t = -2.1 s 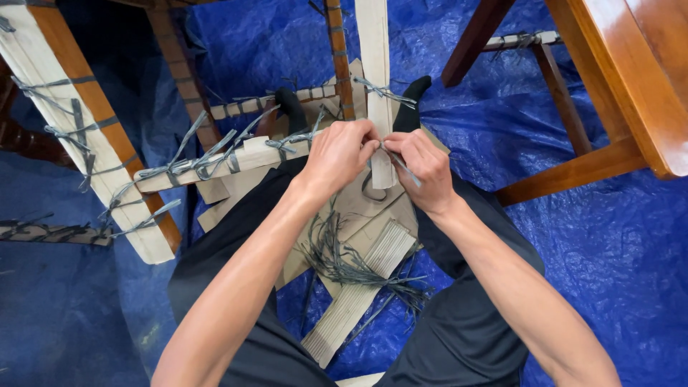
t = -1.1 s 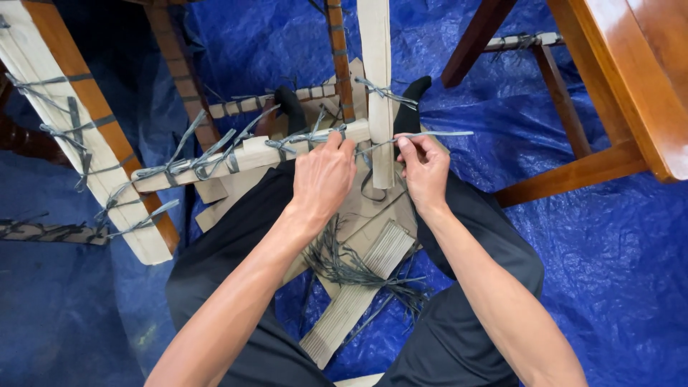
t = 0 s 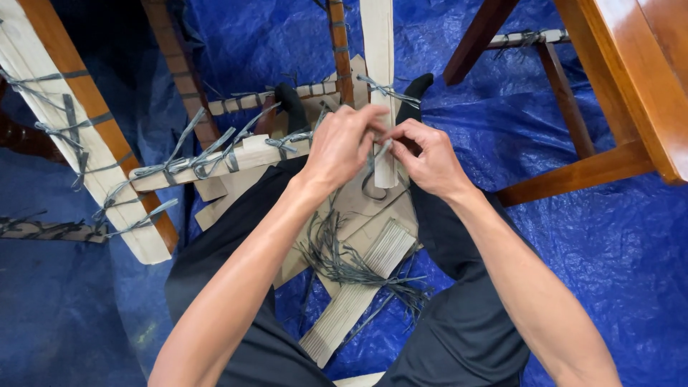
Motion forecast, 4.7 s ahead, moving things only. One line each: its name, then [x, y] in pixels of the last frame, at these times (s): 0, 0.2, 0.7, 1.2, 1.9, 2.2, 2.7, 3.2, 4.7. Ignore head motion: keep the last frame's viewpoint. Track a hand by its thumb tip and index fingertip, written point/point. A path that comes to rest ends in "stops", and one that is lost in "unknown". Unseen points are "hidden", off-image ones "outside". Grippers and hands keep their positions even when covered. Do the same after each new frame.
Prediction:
bundle of grey strings: [347, 269] [347, 269] [347, 269] [347, 269] [347, 269] [345, 273] [352, 268] [350, 277] [368, 271]
left hand: [372, 131]/[385, 111] [380, 140]/[388, 118] [379, 132]/[382, 126] [364, 131]/[364, 129] [346, 186]/[353, 171] [306, 243]/[308, 239] [306, 247]/[308, 245] [311, 233]/[324, 246] [216, 218]/[230, 228]
right hand: [389, 143]/[388, 140] [393, 146]/[389, 139] [393, 137]/[395, 131] [397, 149]/[401, 147] [398, 217]/[405, 216] [375, 288]/[377, 258] [372, 268]/[374, 260] [365, 281]/[363, 274] [393, 280]/[393, 278]

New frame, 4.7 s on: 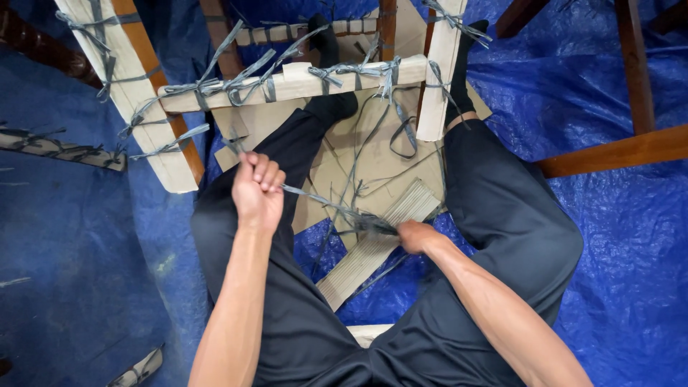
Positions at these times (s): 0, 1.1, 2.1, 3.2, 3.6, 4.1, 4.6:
bundle of grey strings: [385, 227] [405, 206] stops
grey plastic tie string: [306, 195] [318, 193] [508, 87] [438, 97] [435, 105] [417, 113] [415, 100]
left hand: [240, 151]/[254, 163] [238, 143]/[260, 142] [297, 149]/[304, 138] [396, 94]/[391, 105] [393, 100]/[392, 111] [407, 108]/[402, 119] [402, 104]/[386, 109]
right hand: [406, 241]/[405, 239] [351, 222]/[343, 223] [548, 122]/[538, 123] [471, 120]/[462, 125] [464, 138]/[453, 139] [413, 129]/[409, 132] [415, 129]/[410, 124]

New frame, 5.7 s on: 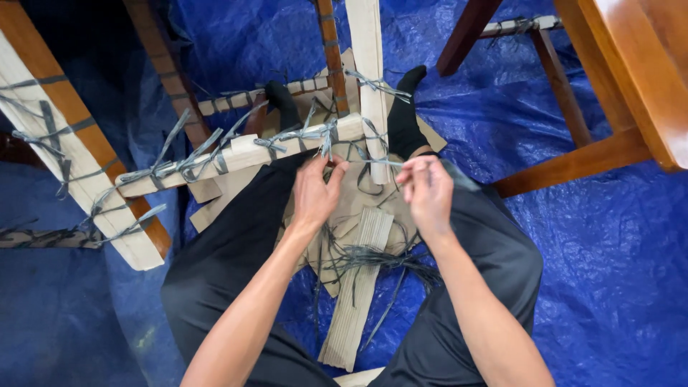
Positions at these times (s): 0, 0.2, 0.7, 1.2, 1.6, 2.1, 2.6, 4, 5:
grey plastic tie string: [376, 162] [383, 158] [383, 191] [372, 171] [370, 167] [378, 169] [376, 164] stops
left hand: [345, 164]/[339, 164] [343, 153]/[341, 155] [366, 171]/[369, 173] [334, 175]/[342, 175] [333, 165]/[345, 171] [331, 148]/[333, 144] [302, 161]/[310, 162] [365, 175]/[358, 174] [366, 159]/[364, 162]
right hand: [415, 159]/[404, 166] [429, 140]/[420, 148] [359, 142]/[355, 149] [393, 172]/[392, 168] [383, 163]/[384, 160] [424, 141]/[415, 145] [417, 146]/[405, 149] [372, 173]/[376, 173] [383, 170]/[378, 162]

